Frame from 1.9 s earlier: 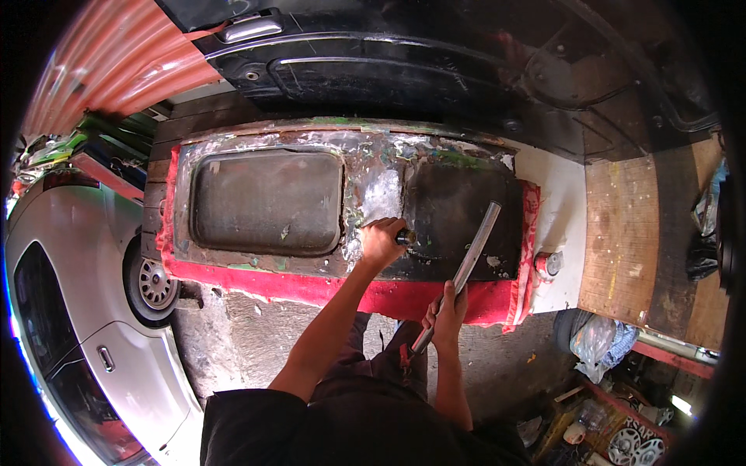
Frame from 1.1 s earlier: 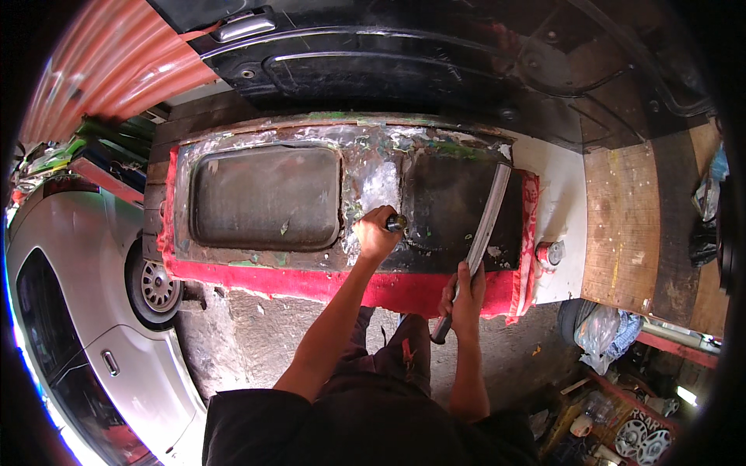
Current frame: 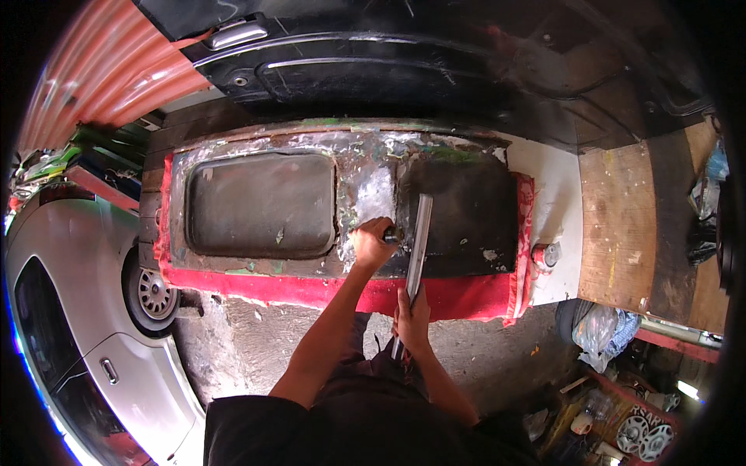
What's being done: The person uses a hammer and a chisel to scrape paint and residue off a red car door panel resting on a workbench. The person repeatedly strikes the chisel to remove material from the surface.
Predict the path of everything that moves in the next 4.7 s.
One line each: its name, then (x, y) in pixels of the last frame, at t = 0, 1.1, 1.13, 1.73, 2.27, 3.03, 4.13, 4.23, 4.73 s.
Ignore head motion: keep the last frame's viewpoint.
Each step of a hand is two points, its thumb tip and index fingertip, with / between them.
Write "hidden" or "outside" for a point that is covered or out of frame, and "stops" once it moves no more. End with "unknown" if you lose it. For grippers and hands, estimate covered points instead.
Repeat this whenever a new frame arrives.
silver metal pipe: (414, 276) (402, 284) (405, 284) (415, 280) (409, 277) (426, 281) (466, 278) (466, 279) (460, 293)
dark-handled chisel: (389, 234) (383, 236) (381, 230) (398, 241) (389, 232) (377, 234) (392, 235) (396, 236) (387, 286)
left hand: (395, 234)/(391, 229) (393, 234)/(386, 230) (392, 230)/(385, 227) (397, 238)/(393, 232) (396, 232)/(393, 226) (379, 232)/(376, 229) (394, 237)/(391, 229) (397, 241)/(394, 229) (391, 293)/(396, 276)
right hand: (400, 288)/(406, 287) (420, 292)/(420, 292) (410, 292)/(414, 292) (409, 292)/(414, 292) (401, 297)/(412, 291) (412, 291)/(413, 293) (454, 283)/(451, 288) (454, 284)/(451, 290) (451, 296)/(448, 301)

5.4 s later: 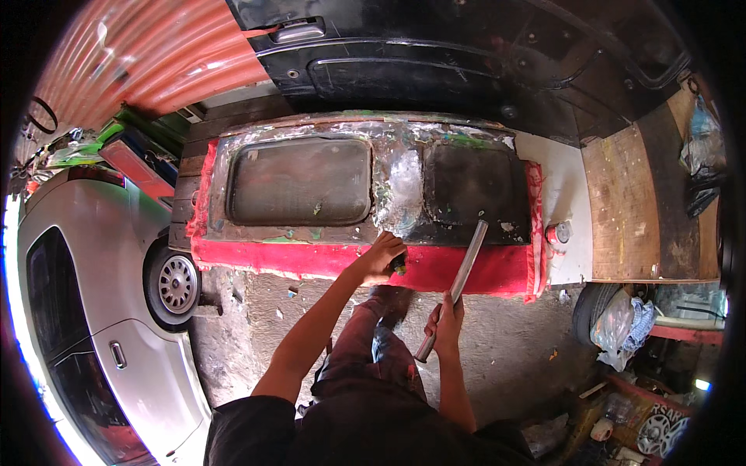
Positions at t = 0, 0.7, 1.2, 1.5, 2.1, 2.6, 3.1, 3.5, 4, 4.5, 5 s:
silver metal pipe: (457, 289) (436, 299) (438, 296) (413, 283) (409, 286) (425, 283) (453, 303) (461, 298) (459, 277) (422, 254) (423, 235)
dark-handled chisel: (396, 262) (406, 258) (414, 243) (414, 244) (412, 236) (415, 246) (418, 248) (394, 237) (418, 257) (393, 269) (392, 231)
left hand: (397, 267)/(402, 257) (408, 260)/(409, 252) (412, 245)/(420, 232) (410, 246)/(416, 234) (411, 244)/(415, 229) (410, 249)/(416, 235) (408, 252)/(416, 238) (390, 242)/(396, 227) (419, 262)/(421, 251) (395, 275)/(398, 259) (398, 233)/(391, 227)
right hand: (447, 293)/(445, 297) (427, 300)/(424, 303) (430, 300)/(425, 304) (405, 287)/(404, 288) (409, 292)/(401, 294) (416, 297)/(420, 296) (441, 297)/(433, 300) (453, 299)/(445, 303) (447, 279)/(446, 282) (408, 262)/(412, 259) (422, 268)/(428, 268)

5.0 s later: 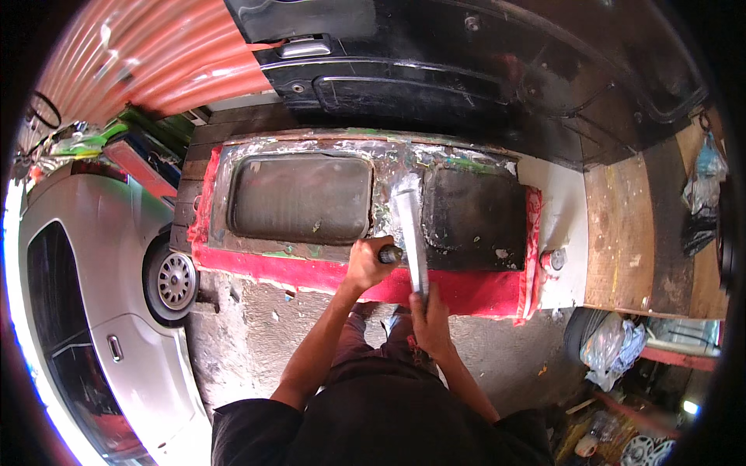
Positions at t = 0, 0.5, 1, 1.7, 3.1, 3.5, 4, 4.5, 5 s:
silver metal pipe: (417, 262) (431, 272) (451, 291) (441, 316) (453, 323) (475, 328) (430, 303) (453, 314) (476, 326)
dark-handled chisel: (388, 254) (396, 258) (420, 275) (406, 271) (406, 263) (405, 266) (385, 259) (402, 275) (402, 263)
left hand: (393, 256)/(387, 250) (405, 260)/(397, 256) (421, 278)/(422, 269) (408, 272)/(409, 265) (410, 266)/(409, 258) (409, 270)/(407, 261) (391, 265)/(390, 257) (404, 277)/(406, 269) (407, 268)/(406, 258)
right hand: (414, 294)/(420, 293) (433, 299)/(437, 298) (444, 300)/(442, 304) (431, 324)/(424, 326) (439, 320)/(434, 316) (459, 330)/(454, 324) (415, 312)/(416, 309) (440, 320)/(434, 320) (455, 326)/(450, 322)

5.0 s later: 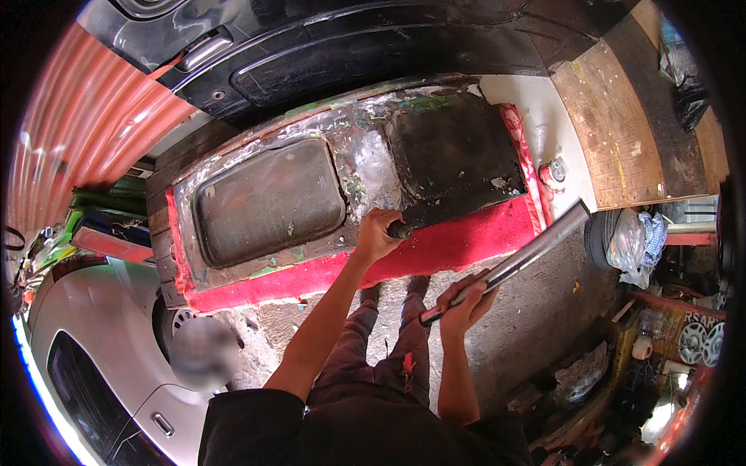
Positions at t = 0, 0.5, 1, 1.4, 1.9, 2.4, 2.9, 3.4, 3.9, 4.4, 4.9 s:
silver metal pipe: (501, 273) (494, 273) (435, 271) (470, 266) (456, 271) (403, 259) (413, 244) (412, 253) (413, 251) (425, 216) (414, 274)
dark-handled chisel: (397, 230) (398, 234) (380, 229) (402, 242) (390, 244) (379, 238) (378, 240) (378, 234) (377, 231) (379, 243) (380, 241)
left hand: (405, 234)/(399, 223) (405, 237)/(400, 227) (386, 237)/(382, 227) (405, 245)/(403, 234) (390, 250)/(392, 239) (389, 246)/(389, 229) (387, 239)/(383, 231) (388, 234)/(381, 226) (389, 236)/(382, 227) (388, 240)/(383, 233) (392, 242)/(383, 234)
right hand: (478, 280)/(471, 277) (479, 280)/(467, 278) (420, 284)/(423, 281) (457, 276)/(452, 276) (440, 283)/(438, 281) (405, 285)/(414, 274) (423, 267)/(433, 258) (423, 266)/(431, 252) (425, 264)/(433, 248) (429, 237)/(436, 229) (422, 279)/(430, 261)

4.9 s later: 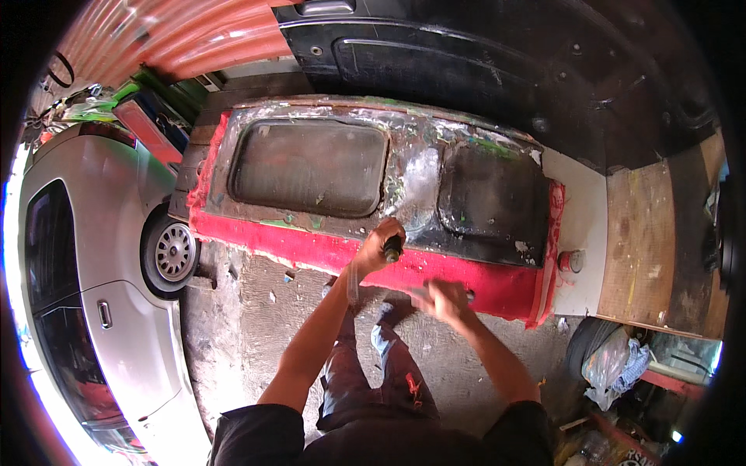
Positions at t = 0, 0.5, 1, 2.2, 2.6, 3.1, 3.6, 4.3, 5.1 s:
silver metal pipe: (408, 291) (412, 290) (411, 277) (433, 301) (418, 273) (452, 278) (450, 285) (466, 308) (426, 288)
right hand: (413, 299)/(427, 286) (417, 296)/(430, 285) (418, 296)/(431, 282) (425, 310)/(438, 298) (417, 293)/(425, 287) (440, 293)/(436, 298) (435, 299)/(430, 302) (449, 312)/(437, 306) (419, 296)/(412, 302)

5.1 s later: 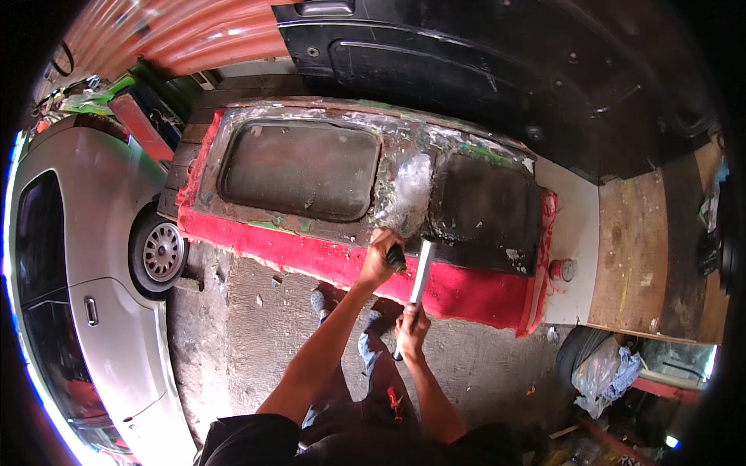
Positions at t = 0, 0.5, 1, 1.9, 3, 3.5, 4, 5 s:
silver metal pipe: (416, 296) (436, 328) (430, 319) (447, 296) (447, 313) (433, 315) (431, 318) (439, 306)
dark-handled chisel: (395, 257) (393, 247) (395, 244) (396, 249) (397, 247) (397, 249) (396, 250) (390, 279)
left hand: (401, 251)/(400, 242) (398, 247)/(396, 241) (401, 243)/(399, 236) (401, 248)/(400, 240) (402, 245)/(401, 237) (402, 249)/(401, 242) (401, 249)/(401, 242) (389, 285)/(398, 272)
right hand: (409, 304)/(401, 310) (414, 317)/(411, 319) (409, 315)/(406, 311) (437, 311)/(424, 309) (434, 316)/(420, 313) (412, 305)/(408, 308) (414, 312)/(408, 315) (437, 308)/(430, 317)

